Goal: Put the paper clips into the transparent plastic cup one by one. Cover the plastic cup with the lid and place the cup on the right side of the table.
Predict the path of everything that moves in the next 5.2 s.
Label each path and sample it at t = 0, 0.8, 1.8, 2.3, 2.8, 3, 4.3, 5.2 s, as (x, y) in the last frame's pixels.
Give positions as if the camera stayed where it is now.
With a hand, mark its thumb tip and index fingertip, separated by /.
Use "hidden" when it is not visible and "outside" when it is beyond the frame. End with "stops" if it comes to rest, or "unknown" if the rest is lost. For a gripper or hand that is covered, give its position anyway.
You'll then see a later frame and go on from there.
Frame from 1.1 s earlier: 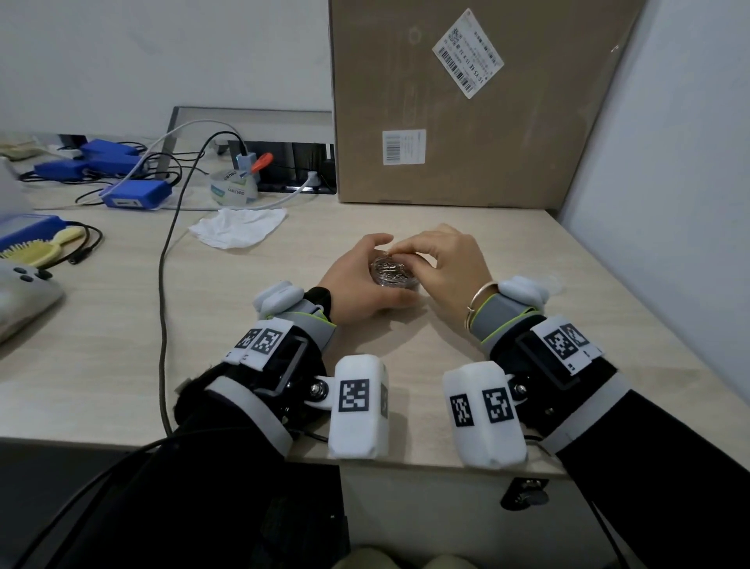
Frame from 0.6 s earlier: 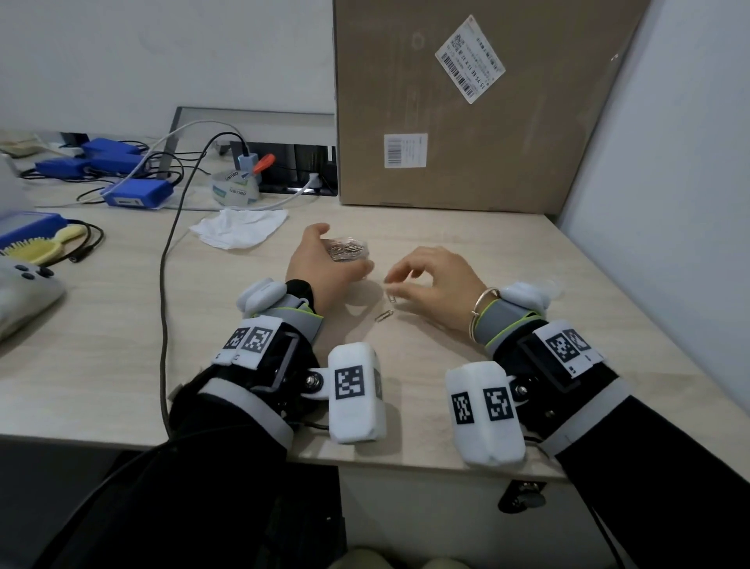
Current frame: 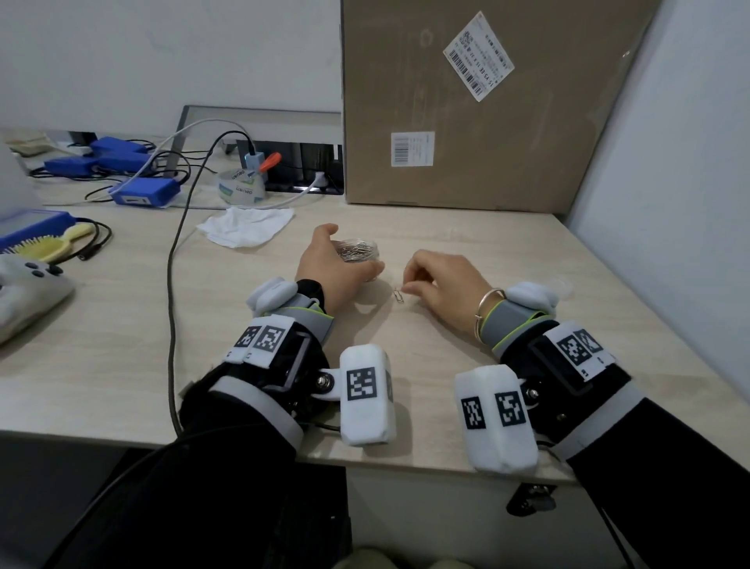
transparent plastic cup of paper clips: (356, 252) (357, 252) (402, 271) (397, 265) (404, 270) (409, 273) stops
clear plastic lid: (561, 287) (561, 287) hidden hidden hidden (472, 228) (421, 265) (418, 265)
metal paper clip: (398, 297) (384, 300) hidden hidden hidden hidden hidden hidden
left hand: (380, 260)/(335, 225) (379, 258)/(335, 224) (425, 293)/(408, 246) (425, 281)/(398, 238) (426, 283)/(409, 249) (430, 288)/(416, 253) (441, 302)/(421, 246) (432, 299)/(409, 239)
right hand: (403, 287)/(405, 284) (398, 295)/(385, 290) (402, 258)/(401, 259) (491, 272)/(519, 251) (472, 270)/(487, 256) (448, 223)/(460, 213) (407, 272)/(427, 272) (403, 274)/(410, 271)

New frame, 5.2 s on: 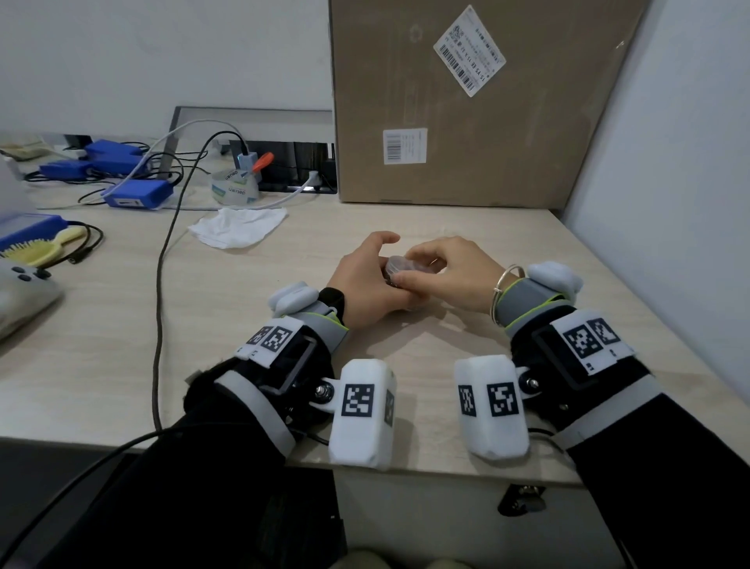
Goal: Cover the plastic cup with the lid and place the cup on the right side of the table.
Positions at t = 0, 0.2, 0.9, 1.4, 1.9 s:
transparent plastic cup of paper clips: (398, 275) (403, 275) (438, 267) (546, 273) (564, 274)
clear plastic lid: (401, 264) (404, 264) (442, 252) (509, 255) (569, 257)
left hand: (422, 298)/(399, 238) (425, 298)/(401, 238) (416, 283)/(396, 242) (389, 265)/(388, 250) (386, 266)/(388, 254)
right hand: (392, 273)/(399, 270) (389, 270)/(400, 265) (424, 260)/(438, 235) (539, 238)/(582, 253) (553, 269)/(588, 245)

